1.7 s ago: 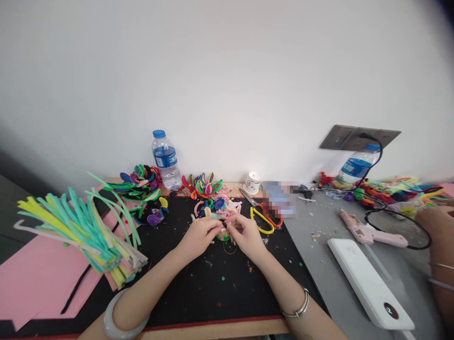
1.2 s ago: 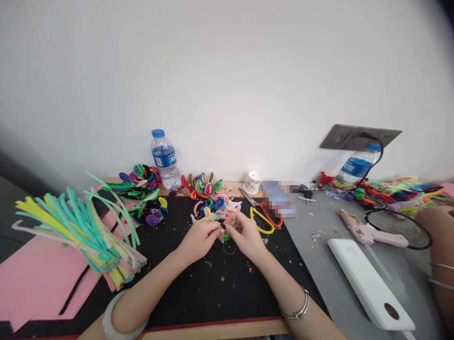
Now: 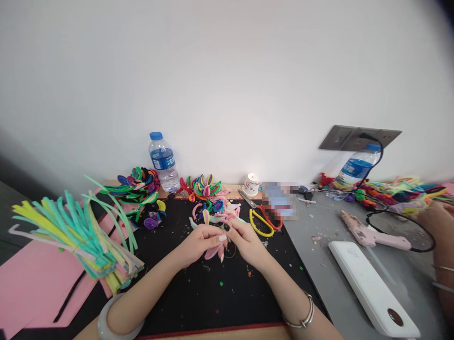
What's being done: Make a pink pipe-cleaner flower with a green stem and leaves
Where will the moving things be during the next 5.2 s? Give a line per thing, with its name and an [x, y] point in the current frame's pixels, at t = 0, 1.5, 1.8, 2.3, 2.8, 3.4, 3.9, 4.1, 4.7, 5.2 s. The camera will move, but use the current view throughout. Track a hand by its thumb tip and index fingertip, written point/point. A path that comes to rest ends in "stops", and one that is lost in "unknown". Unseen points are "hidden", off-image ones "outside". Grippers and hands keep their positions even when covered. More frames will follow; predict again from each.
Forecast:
pink pipe-cleaner petal piece: [217, 246] [218, 230] [212, 224] [203, 213] [205, 217] [205, 223] [205, 222] [204, 219] [205, 214] [206, 220]
scissors with yellow and red handles: [260, 215] [255, 210] [256, 210] [234, 228] [233, 230] [233, 230] [234, 230] [233, 228] [230, 229] [235, 231]
left hand: [227, 236]/[225, 252] [224, 227]/[226, 244] [216, 219]/[220, 229] [202, 211]/[208, 214] [204, 215]/[210, 222] [211, 216]/[211, 228] [212, 217]/[214, 224] [212, 219]/[210, 209] [203, 215]/[209, 213] [210, 219]/[211, 223]
right hand: [227, 226]/[232, 241] [263, 218]/[261, 207] [266, 219]/[264, 210] [232, 233]/[239, 226] [227, 239]/[237, 233] [228, 239]/[240, 236] [229, 239]/[237, 239] [227, 236]/[236, 238] [224, 236]/[237, 239] [231, 242]/[243, 239]

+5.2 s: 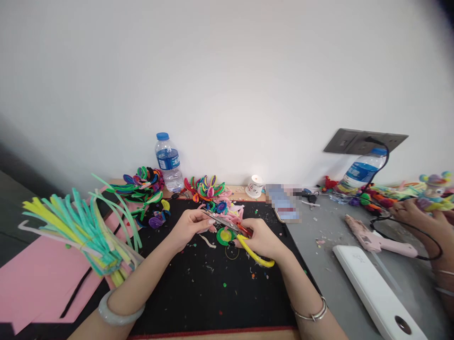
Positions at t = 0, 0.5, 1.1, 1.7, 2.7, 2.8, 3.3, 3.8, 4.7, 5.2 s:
pink pipe-cleaner petal piece: [211, 221] [212, 234] [214, 223] [214, 222] [216, 222] [217, 221] [226, 221] stops
scissors with yellow and red handles: [239, 232] [238, 237] [238, 228] [238, 228] [249, 215] [253, 213] [262, 215] stops
left hand: [215, 220]/[215, 223] [212, 235]/[213, 235] [216, 223]/[215, 222] [216, 221]/[215, 221] [218, 220]/[216, 223] [218, 220]/[220, 221] [224, 230]/[235, 225] [226, 227]/[227, 233] [224, 225]/[222, 234] [222, 226]/[217, 238]
right hand: [235, 243]/[247, 241] [236, 248]/[244, 240] [235, 242]/[240, 227] [234, 240]/[241, 227] [250, 219]/[255, 220] [255, 218]/[257, 213] [234, 224]/[236, 234] [235, 223]/[235, 231] [238, 221]/[242, 234] [237, 223]/[238, 235]

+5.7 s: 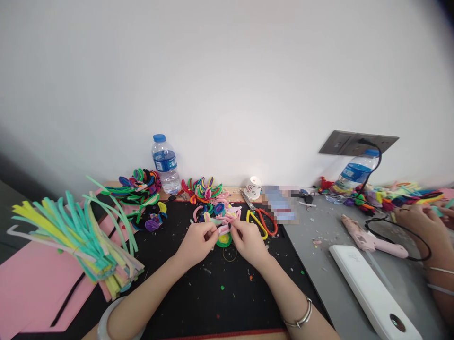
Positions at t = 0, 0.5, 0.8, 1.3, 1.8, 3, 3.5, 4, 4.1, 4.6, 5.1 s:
light green pipe cleaner: hidden hidden hidden hidden hidden hidden hidden [138, 224] [181, 242] [220, 251] [227, 259]
light green pipe cleaner: hidden hidden hidden hidden hidden hidden hidden [136, 252] [173, 264] [214, 260] [224, 263]
left hand: [219, 230]/[211, 241] [222, 227]/[213, 241] [221, 226]/[214, 245] [219, 226]/[210, 242] [215, 224]/[209, 240] [136, 210]/[118, 222] [127, 212]/[116, 223] [164, 214]/[158, 225] [190, 232]/[186, 238] [233, 235]/[224, 247] [223, 227]/[224, 236]
right hand: [232, 227]/[233, 236] [229, 227]/[234, 239] [228, 228]/[227, 240] [228, 227]/[226, 235] [235, 221]/[233, 232] [245, 215]/[247, 230] [244, 215]/[248, 230] [238, 220]/[236, 235] [237, 221]/[229, 236] [241, 213]/[241, 224] [230, 226]/[230, 238]

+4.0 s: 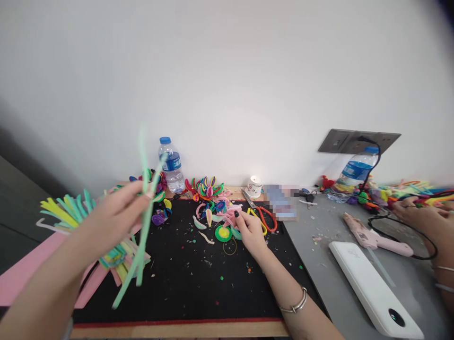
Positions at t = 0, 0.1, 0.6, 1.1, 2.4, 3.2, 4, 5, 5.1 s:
light green pipe cleaner: [145, 212] [182, 230] [219, 243] [226, 250] [222, 247] [251, 245] [213, 216] [214, 250] [214, 250]
light green pipe cleaner: [144, 236] [176, 247] [215, 244] [222, 243] [219, 234] [199, 232] [201, 248] stops
left hand: [168, 204]/[163, 214] [190, 221]/[187, 227] [231, 228]/[223, 240] [223, 221]/[224, 230] [223, 221]/[218, 239] [193, 199]/[187, 187] [191, 200]/[194, 206] [221, 224]/[226, 233] [222, 225]/[224, 237]
right hand: [236, 214]/[235, 229] [235, 215]/[229, 230] [240, 208]/[239, 219] [229, 220]/[229, 231] [220, 229]/[215, 246] [242, 209]/[245, 225] [223, 231]/[220, 218] [231, 214]/[234, 220] [231, 214]/[234, 221]

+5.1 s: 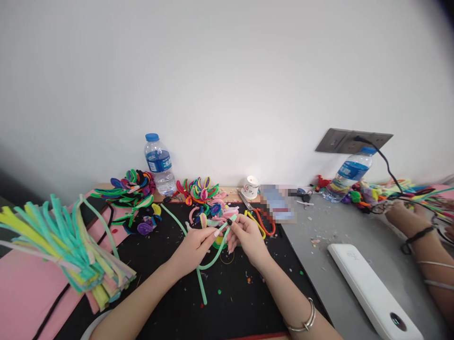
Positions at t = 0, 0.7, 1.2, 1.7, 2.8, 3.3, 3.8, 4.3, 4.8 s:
light green pipe cleaner: [211, 263] [211, 267] [217, 240] [217, 240] [220, 238] [222, 233] [228, 223] [229, 222] [215, 216]
left hand: [219, 233]/[221, 246] [221, 237]/[226, 244] [218, 242]/[224, 217] [216, 242]/[226, 218] [216, 243]/[227, 223] [216, 239]/[225, 223] [213, 232]/[218, 226] [211, 231]/[213, 231] [192, 209]/[193, 209]
right hand: [229, 221]/[232, 227] [235, 216]/[234, 226] [243, 211]/[242, 221] [241, 213]/[240, 220] [243, 212]/[245, 218] [245, 212]/[246, 218] [248, 210]/[250, 217] [250, 210]/[253, 216] [239, 215]/[241, 224]

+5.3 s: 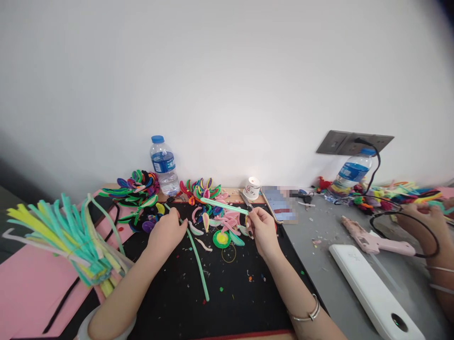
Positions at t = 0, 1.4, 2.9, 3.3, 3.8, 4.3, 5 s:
light green pipe cleaner: [224, 206] [221, 231] stops
light green pipe cleaner: [194, 249] [202, 221] [222, 220] [224, 221] [225, 222] [226, 217] [227, 213]
left hand: [186, 219]/[180, 220] [198, 211]/[199, 204] [214, 233]/[221, 216] [216, 242]/[223, 217] [215, 238]/[224, 219] [207, 221]/[218, 214] [205, 227]/[200, 226]
right hand: [249, 209]/[251, 218] [232, 222]/[227, 225] [246, 210]/[246, 214] [244, 212]/[244, 215] [245, 211]/[245, 215] [245, 211]/[246, 215] [252, 208]/[254, 212]

